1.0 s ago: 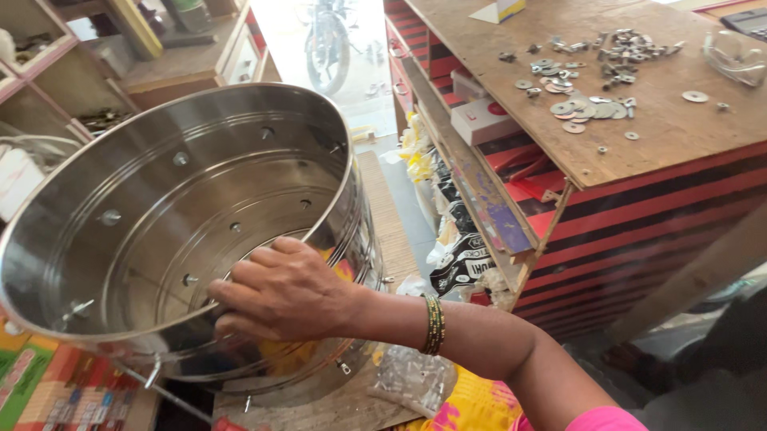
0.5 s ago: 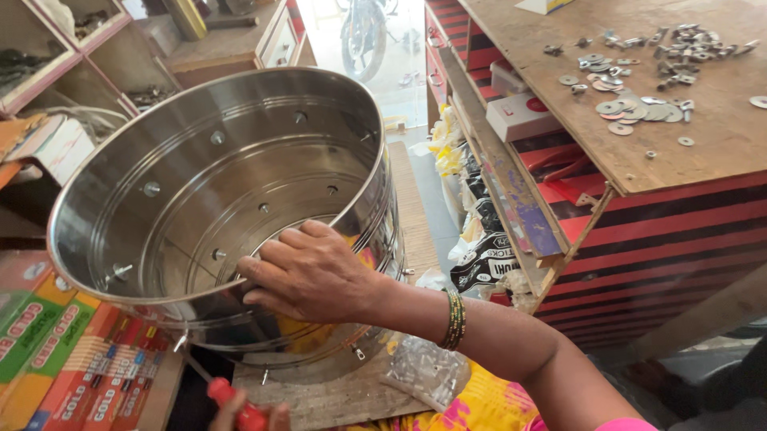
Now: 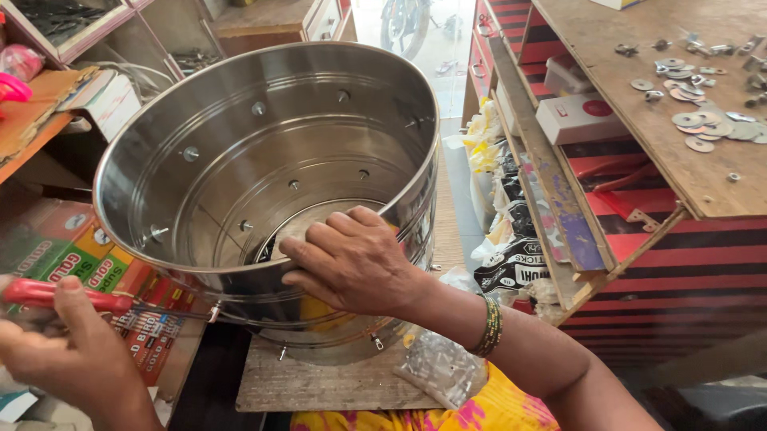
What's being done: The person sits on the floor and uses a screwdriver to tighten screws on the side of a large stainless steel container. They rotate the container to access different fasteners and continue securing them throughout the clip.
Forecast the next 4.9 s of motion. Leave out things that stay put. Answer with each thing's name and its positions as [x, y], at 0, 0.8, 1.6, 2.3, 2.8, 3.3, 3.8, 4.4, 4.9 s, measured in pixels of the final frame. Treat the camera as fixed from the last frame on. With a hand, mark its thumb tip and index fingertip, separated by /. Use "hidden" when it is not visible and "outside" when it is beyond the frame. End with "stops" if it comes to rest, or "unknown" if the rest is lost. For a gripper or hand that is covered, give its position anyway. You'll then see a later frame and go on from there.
large stainless steel container: [276, 194] [270, 206] [277, 208] [254, 207] [254, 207] [254, 207] [264, 188] [248, 190] [270, 186]
red-handled screwdriver: [105, 302] [200, 325] [368, 403] [392, 415] outside outside [445, 325] [400, 325] [444, 240]
left hand: [64, 283]/[43, 284] [183, 320]/[188, 319] [279, 350]/[305, 365] [220, 322]/[189, 317] [202, 314]/[197, 317] [187, 300]/[204, 304] [179, 262]/[132, 245] [210, 267]/[171, 281] [352, 198]/[328, 215]
right hand: [287, 282]/[288, 245] [276, 275]/[275, 243] [293, 273]/[271, 233] [372, 409]/[383, 420] [370, 428]/outside outside [417, 309]/[407, 283] [388, 317]/[374, 278] [418, 233]/[420, 211]

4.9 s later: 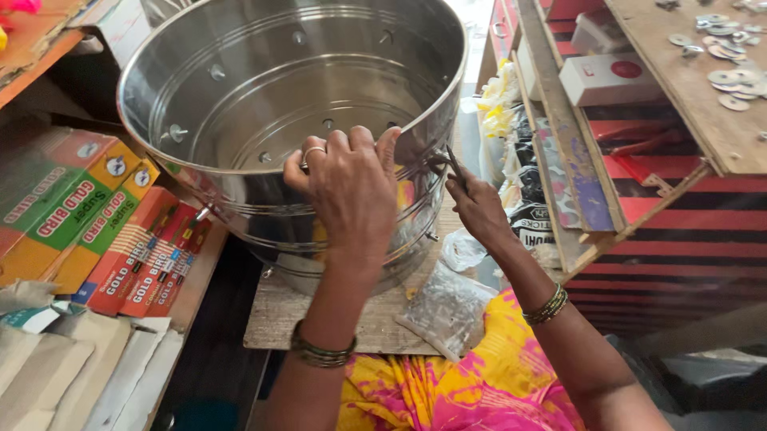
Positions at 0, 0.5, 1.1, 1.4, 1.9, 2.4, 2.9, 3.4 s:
large stainless steel container: [300, 126] [313, 103] [272, 121] [279, 122] [284, 134] [303, 124] [311, 118] [312, 109]
red-handled screwdriver: [471, 194] [462, 233] [469, 196] [464, 235] [451, 236] [443, 227] [444, 224] [422, 215]
left hand: [397, 131]/[367, 152] [281, 200]/[215, 189] [349, 189]/[288, 187] [365, 176]/[303, 174] [417, 113]/[378, 161] [418, 108]/[408, 179] [415, 102]/[400, 173] [398, 101]/[389, 166]
right hand: [446, 185]/[448, 164] [437, 231]/[430, 184] [440, 175]/[437, 154] [440, 210]/[434, 202] [415, 219]/[423, 204] [407, 213]/[424, 215] [407, 211]/[420, 195] [394, 194]/[400, 207]

